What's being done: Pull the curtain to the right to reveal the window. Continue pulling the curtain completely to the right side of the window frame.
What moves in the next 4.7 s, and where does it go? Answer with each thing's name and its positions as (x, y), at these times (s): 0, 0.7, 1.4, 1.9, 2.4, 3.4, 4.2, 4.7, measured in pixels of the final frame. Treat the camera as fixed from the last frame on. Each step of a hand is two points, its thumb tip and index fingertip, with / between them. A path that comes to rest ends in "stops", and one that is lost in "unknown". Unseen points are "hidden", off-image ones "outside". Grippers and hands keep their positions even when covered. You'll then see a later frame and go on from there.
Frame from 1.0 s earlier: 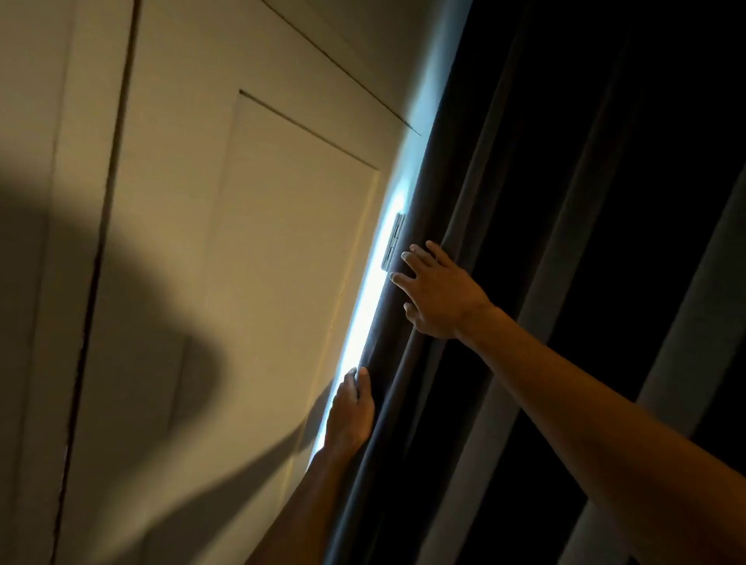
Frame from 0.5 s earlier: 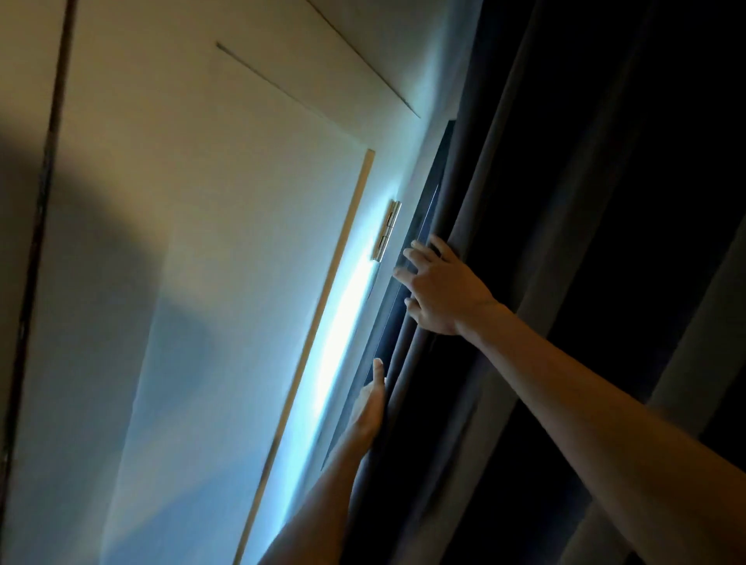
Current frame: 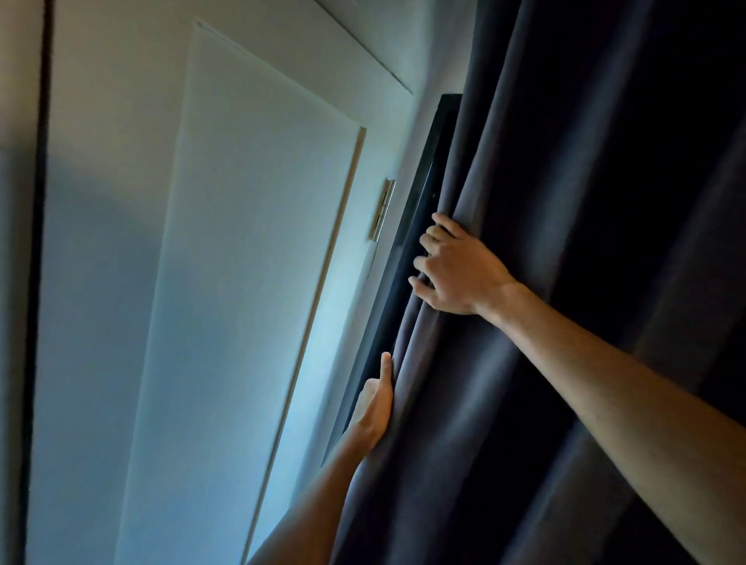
dark gray curtain: (565, 285) (671, 316) outside outside hidden hidden hidden hidden
left hand: (385, 349)/(410, 398) (431, 374)/(417, 427) (594, 464)/(573, 513) outside outside unknown
right hand: (414, 276)/(429, 268) (474, 298)/(499, 294) (704, 378)/(726, 383) outside outside unknown

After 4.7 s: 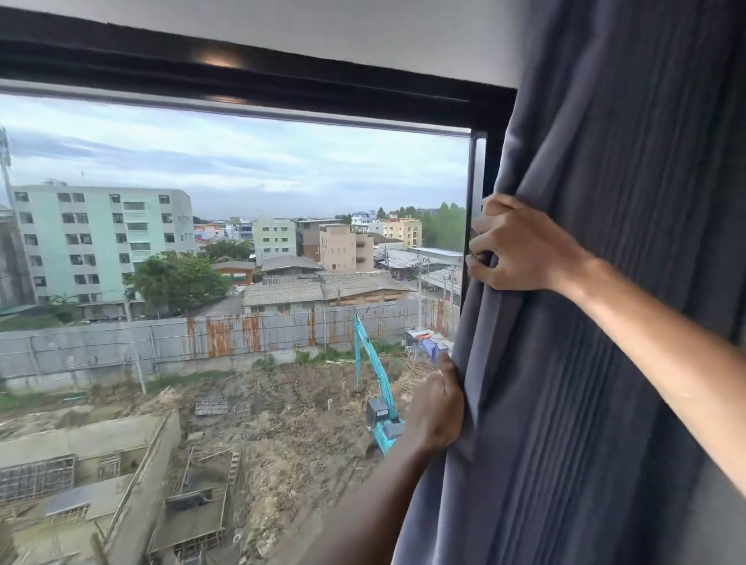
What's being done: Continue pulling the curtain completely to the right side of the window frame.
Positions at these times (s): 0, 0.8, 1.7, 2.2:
dark gray curtain: (600, 285) (647, 264) (630, 263) (613, 260)
left hand: (443, 352)/(464, 391) (517, 329)/(515, 354) (503, 339)/(498, 383) (477, 398)/(452, 426)
right hand: (469, 252)/(497, 260) (546, 227)/(579, 237) (538, 243)/(556, 255) (511, 266)/(535, 279)

